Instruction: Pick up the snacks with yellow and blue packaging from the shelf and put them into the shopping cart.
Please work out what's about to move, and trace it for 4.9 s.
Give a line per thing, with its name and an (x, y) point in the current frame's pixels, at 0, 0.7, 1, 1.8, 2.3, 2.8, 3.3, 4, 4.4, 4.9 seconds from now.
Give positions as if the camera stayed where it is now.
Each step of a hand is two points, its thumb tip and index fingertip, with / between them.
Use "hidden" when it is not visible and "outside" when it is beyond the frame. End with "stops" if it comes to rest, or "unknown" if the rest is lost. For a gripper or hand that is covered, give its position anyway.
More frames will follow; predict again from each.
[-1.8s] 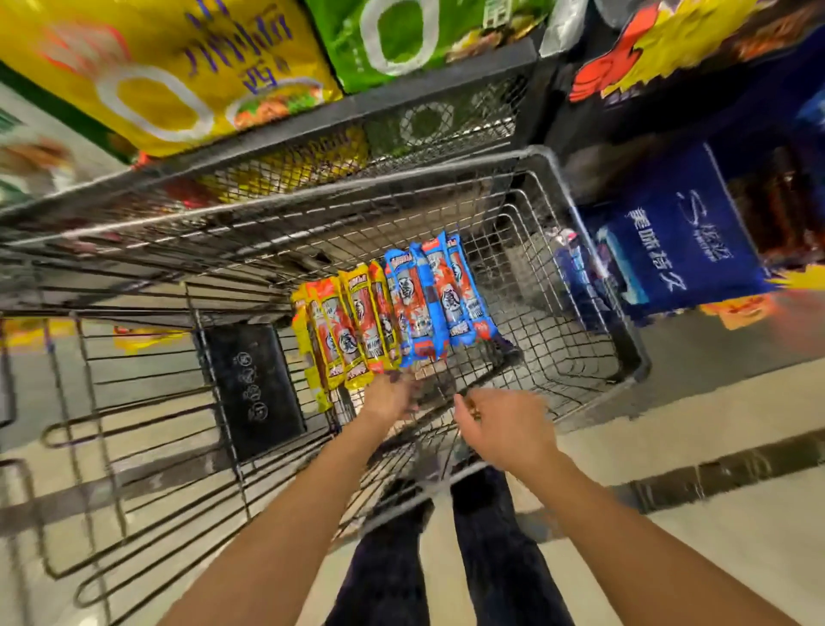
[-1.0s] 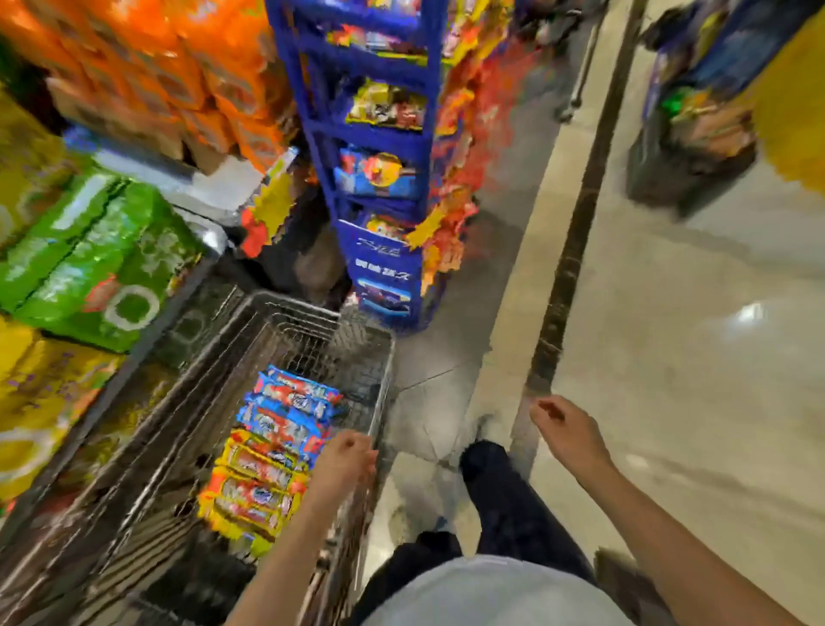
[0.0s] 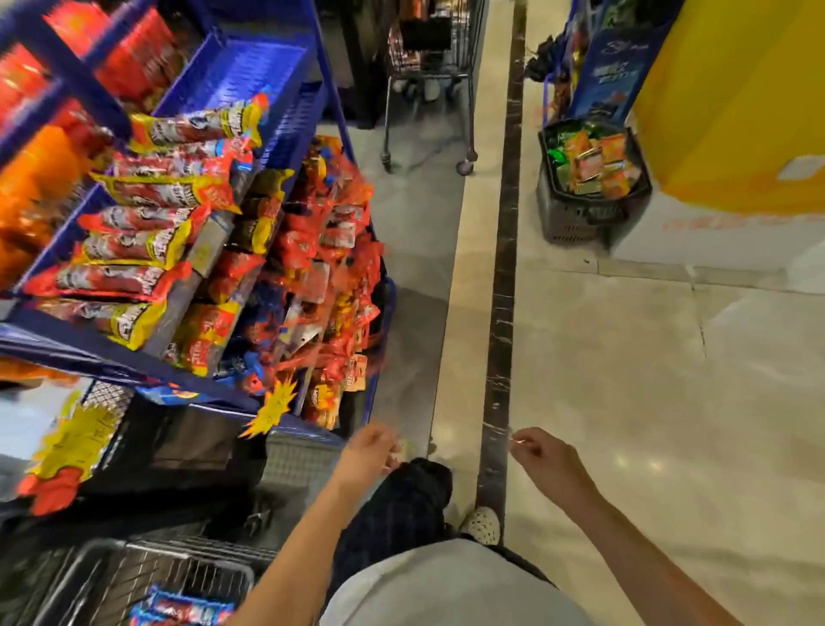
yellow sausage snack pack: (197, 127) (197, 127) (197, 127) (191, 101) (201, 64) (213, 302) (355, 614) outside outside outside
blue sausage snack pack: hidden (224, 126) (224, 126) (206, 103) (218, 58) (201, 263) (304, 475) outside outside outside
left hand: (389, 438)/(397, 444) (365, 244)/(371, 240) (289, 101)/(304, 117) (219, 81)/(187, 92) (233, 45)/(207, 71) (269, 277)/(253, 304) (371, 602)/(380, 621) outside outside outside
right hand: (510, 446)/(511, 444) (467, 216)/(466, 219) (378, 121)/(377, 121) (230, 81)/(215, 82) (245, 34)/(218, 26) (255, 219)/(200, 215) (321, 453)/(295, 466) outside outside outside

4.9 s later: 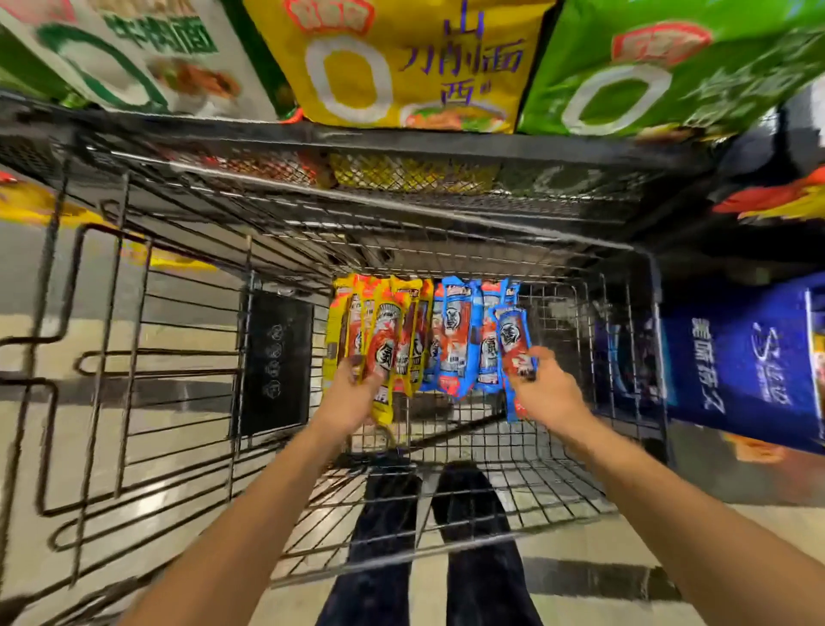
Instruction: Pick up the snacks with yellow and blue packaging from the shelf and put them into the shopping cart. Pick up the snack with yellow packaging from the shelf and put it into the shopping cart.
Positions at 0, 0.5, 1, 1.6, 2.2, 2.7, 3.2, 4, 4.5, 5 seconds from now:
yellow sausage snack pack: (384, 346) (385, 328) stops
blue sausage snack pack: (514, 358) (490, 333) (489, 333) stops
left hand: (382, 366)/(366, 354) (389, 361)/(372, 349) (382, 353)/(362, 351) (395, 389)/(396, 390) (513, 546)/(514, 551) outside outside outside outside outside
right hand: (506, 373)/(521, 359) (468, 364)/(484, 355) (469, 358)/(488, 349) (500, 408)/(502, 408) outside outside outside outside outside outside

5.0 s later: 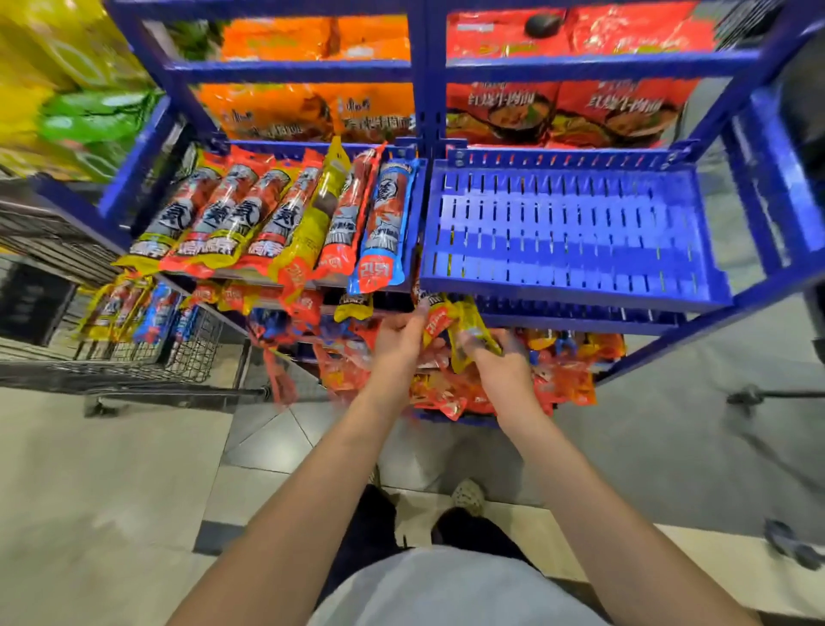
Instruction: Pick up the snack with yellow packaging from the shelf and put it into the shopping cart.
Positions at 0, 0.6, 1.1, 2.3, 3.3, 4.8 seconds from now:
yellow sausage snack pack: (432, 310) (414, 341) (332, 437) outside outside (92, 290)
yellow sausage snack pack: (469, 329) (468, 358) (417, 436) (110, 457) outside (90, 287)
left hand: (431, 305)/(426, 320) (433, 364)/(414, 363) (346, 468)/(338, 470) outside/(15, 574) outside (84, 313)/(88, 310)
right hand: (465, 335)/(472, 339) (469, 385)/(473, 372) (423, 467)/(434, 439) (115, 465)/(134, 473) outside (81, 308)/(102, 305)

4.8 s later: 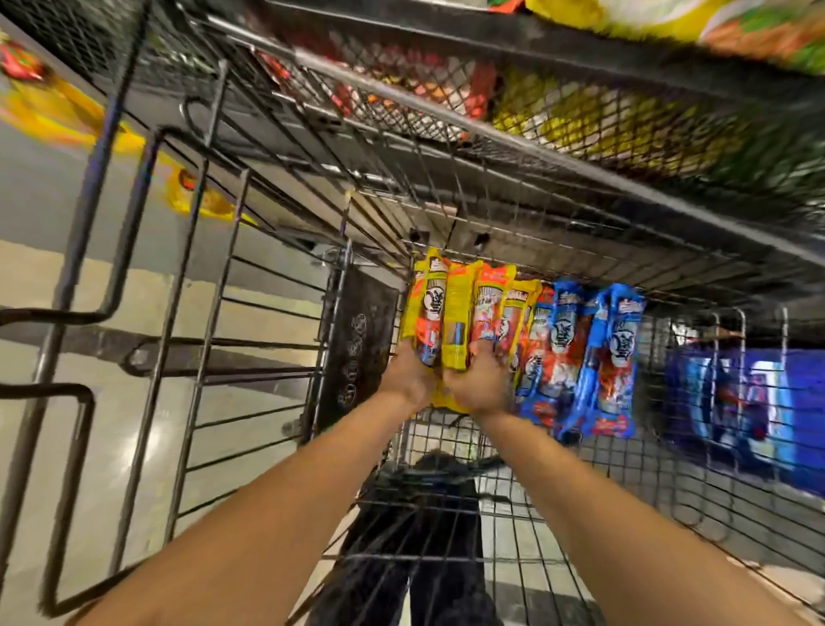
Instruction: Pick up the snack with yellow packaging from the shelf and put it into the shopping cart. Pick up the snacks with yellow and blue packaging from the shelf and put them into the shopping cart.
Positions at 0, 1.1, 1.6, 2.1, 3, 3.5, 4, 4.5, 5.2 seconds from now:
yellow sausage snack pack: (432, 310) (409, 316) stops
yellow sausage snack pack: (458, 316) (424, 311) stops
left hand: (436, 367)/(419, 350) (413, 530)/(414, 541) outside outside outside unknown
right hand: (445, 365)/(469, 351) outside outside outside outside unknown

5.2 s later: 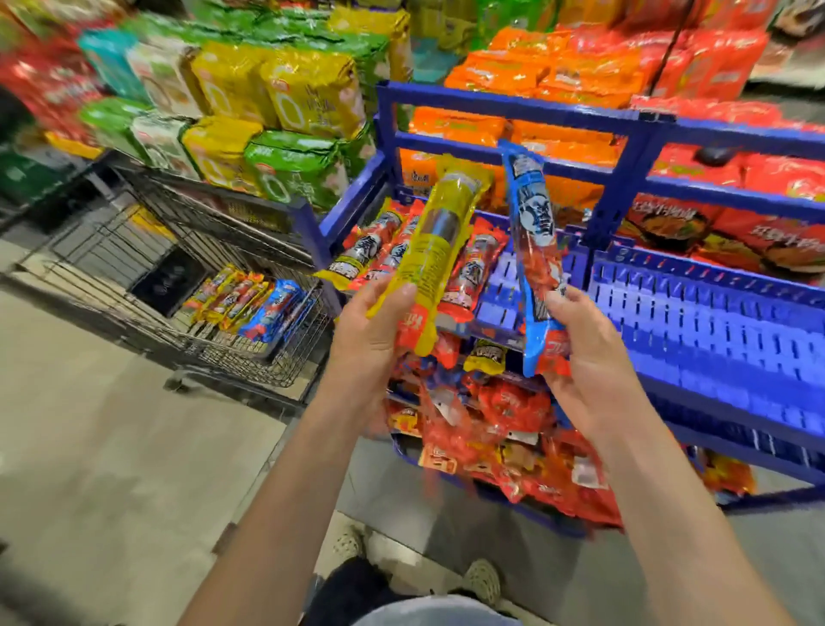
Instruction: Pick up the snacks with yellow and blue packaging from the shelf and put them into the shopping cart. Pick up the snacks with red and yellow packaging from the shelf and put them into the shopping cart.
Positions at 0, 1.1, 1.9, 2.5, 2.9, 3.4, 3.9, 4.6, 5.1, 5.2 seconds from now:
yellow sausage snack pack: (434, 252) (53, 384) (130, 286) (201, 288) (226, 293) stops
blue sausage snack pack: (538, 258) (171, 360) (220, 299) (277, 314) (290, 325) (293, 327) stops
left hand: (419, 287)/(417, 282) (21, 390)/(28, 399) (113, 276)/(113, 290) (187, 291)/(182, 293) (208, 298)/(205, 295) (203, 296)/(198, 301) (178, 284)/(175, 290) (163, 315)/(151, 317) (210, 433)/(194, 435) (220, 446)/(204, 451)
right hand: (545, 298)/(541, 289) (140, 364)/(145, 368) (193, 286)/(201, 297) (249, 309)/(256, 317) (264, 320)/(272, 326) (263, 322)/(273, 328) (223, 304)/(231, 311) (159, 402)/(153, 399) (153, 604)/(143, 607) outside

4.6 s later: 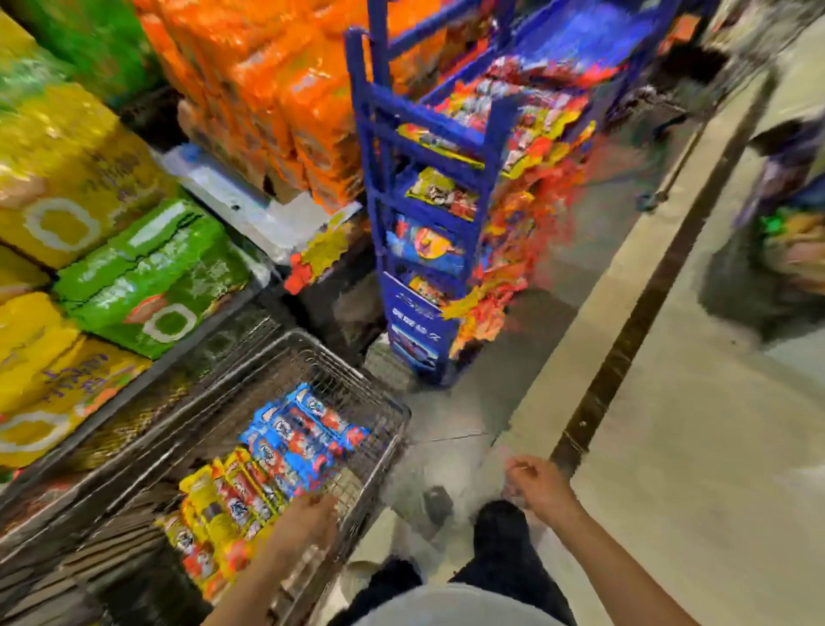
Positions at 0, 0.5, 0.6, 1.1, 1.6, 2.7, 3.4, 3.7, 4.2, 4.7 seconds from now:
red sausage snack pack: hidden hidden hidden (534, 187) (534, 187) (557, 211) (594, 335) (594, 430) (542, 540) (384, 601)
yellow sausage snack pack: hidden (564, 157) (564, 157) (564, 157) (564, 157) (594, 169) (605, 268) (579, 340) (523, 417) (392, 454)
left hand: (337, 501)/(333, 523) (564, 397)/(577, 402) (586, 380)/(601, 384) (577, 263)/(584, 271) (573, 152)/(588, 167) (608, 183)/(563, 221) (634, 316)/(638, 320) (630, 406)/(636, 407) (581, 533)/(582, 526) (406, 605)/(427, 604)
right hand: (505, 471)/(502, 476) (710, 452)/(713, 462) (732, 423)/(731, 431) (686, 255)/(680, 260) (611, 161)/(612, 162) (616, 176)/(597, 173) (635, 272)/(617, 273) (607, 342)/(585, 343) (543, 420)/(545, 413) (408, 468)/(416, 465)

